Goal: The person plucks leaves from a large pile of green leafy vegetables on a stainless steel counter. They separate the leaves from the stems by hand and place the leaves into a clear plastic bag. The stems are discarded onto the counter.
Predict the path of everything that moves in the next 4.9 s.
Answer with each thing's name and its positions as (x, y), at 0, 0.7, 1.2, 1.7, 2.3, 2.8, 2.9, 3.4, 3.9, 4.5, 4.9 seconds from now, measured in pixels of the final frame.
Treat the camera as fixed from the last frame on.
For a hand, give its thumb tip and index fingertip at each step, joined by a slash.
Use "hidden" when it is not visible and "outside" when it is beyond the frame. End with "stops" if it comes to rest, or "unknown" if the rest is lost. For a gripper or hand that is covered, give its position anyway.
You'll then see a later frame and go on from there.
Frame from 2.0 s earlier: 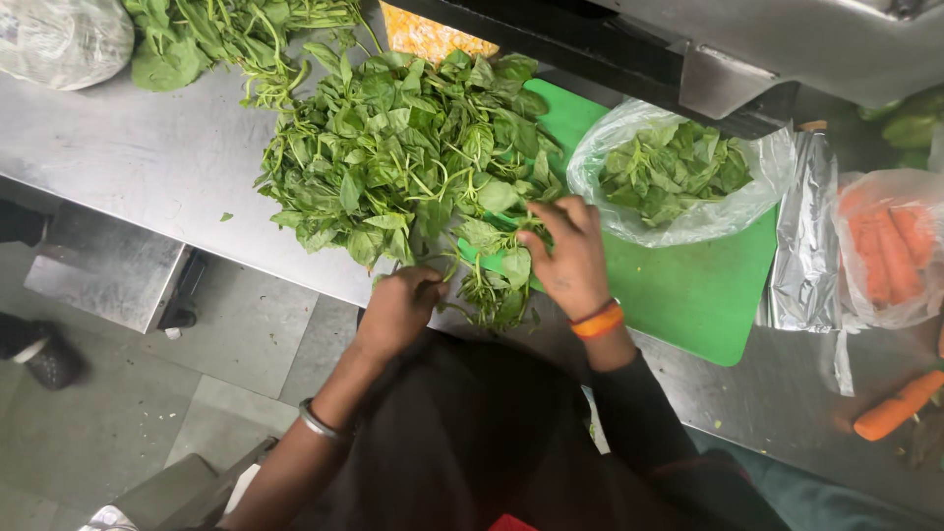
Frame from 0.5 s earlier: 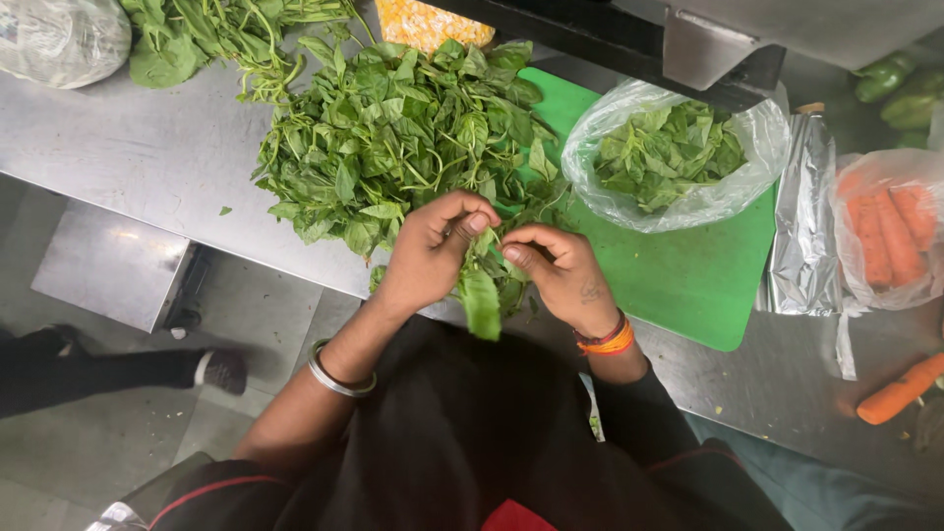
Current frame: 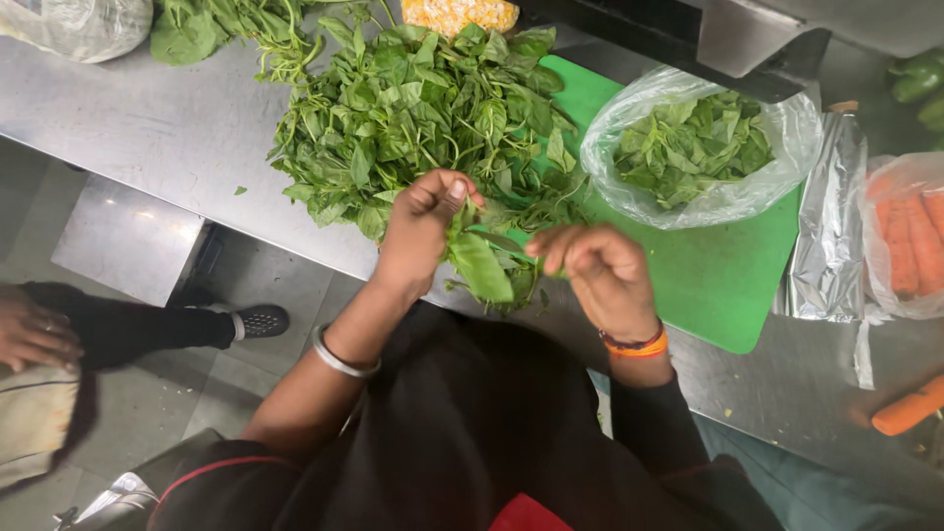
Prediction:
leafy green sprig: (475, 254) (496, 254) (499, 260) (504, 261) (495, 237) (492, 231) (491, 230) (492, 258) (503, 258) (490, 229) (476, 243)
left hand: (469, 179)/(479, 188) (500, 219)/(500, 219) (509, 226)/(506, 224) (503, 229)/(507, 228) (472, 228)/(484, 210) (485, 217)/(486, 209) (486, 217)/(487, 210) (475, 207)/(475, 200) (506, 238)/(511, 230) (489, 230)/(501, 226) (472, 225)/(481, 222)
right hand: (576, 254)/(567, 256) (505, 239)/(506, 221) (505, 247)/(508, 234) (517, 251)/(509, 250) (527, 249)/(527, 249) (592, 186)/(586, 210) (576, 198)/(576, 214) (516, 252)/(505, 238) (540, 234)/(520, 231) (500, 260)/(494, 241) (503, 264)/(495, 268)

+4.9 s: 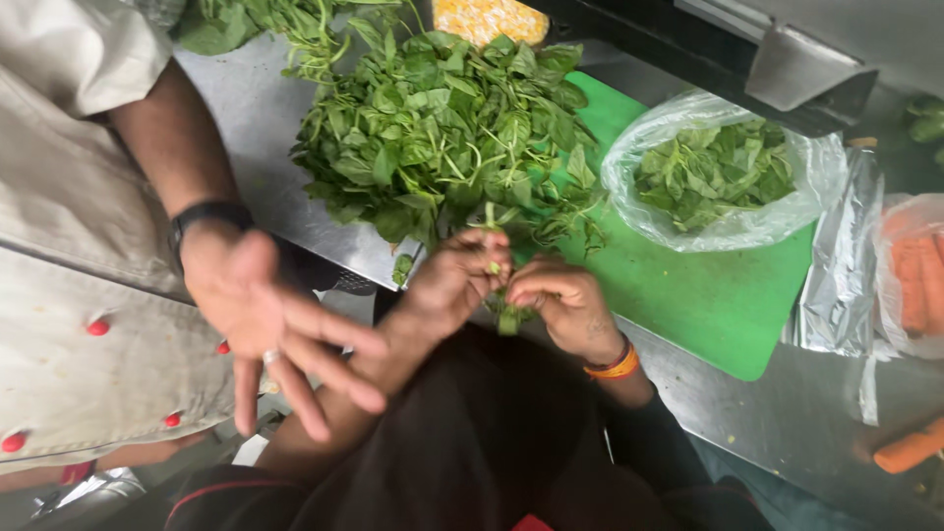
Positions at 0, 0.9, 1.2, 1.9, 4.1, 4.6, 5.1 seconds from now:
leafy green sprig: (496, 263) (476, 267) hidden hidden hidden hidden hidden
leafy green sprig: hidden (534, 225) (521, 227) (598, 202) hidden hidden hidden
left hand: (493, 243)/(502, 241) (476, 281)/(469, 273) (468, 267)/(462, 251) (553, 264)/(560, 238) (482, 228)/(486, 202) (474, 232)/(474, 209) (504, 240)/(502, 219)
right hand: (521, 289)/(512, 291) (641, 209)/(650, 187) (533, 239)/(538, 216) (612, 226)/(609, 220) (414, 278)/(414, 278) (350, 318)/(352, 319) (439, 270)/(437, 270)

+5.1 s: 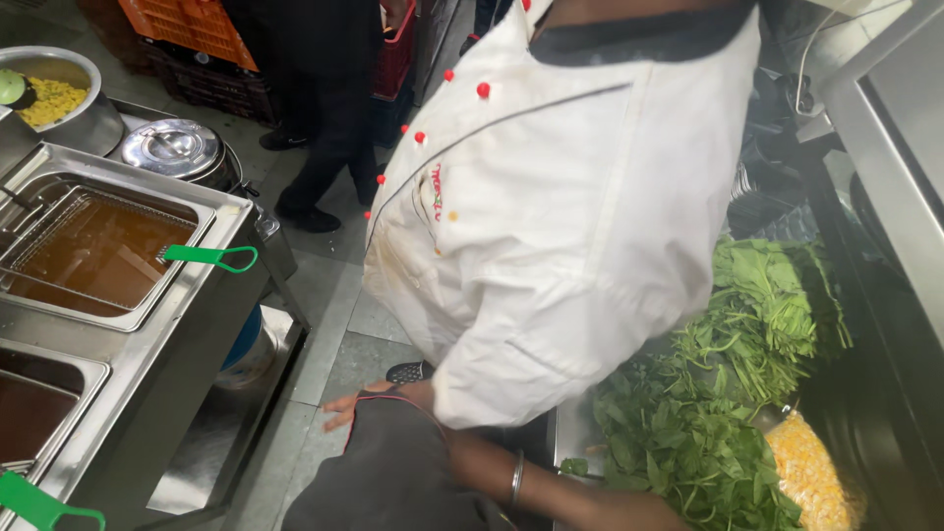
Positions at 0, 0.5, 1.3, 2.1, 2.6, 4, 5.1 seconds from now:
left hand: outside outside outside outside outside outside (616, 520)/(620, 512)
right hand: (592, 490)/(586, 485) outside outside outside outside outside outside

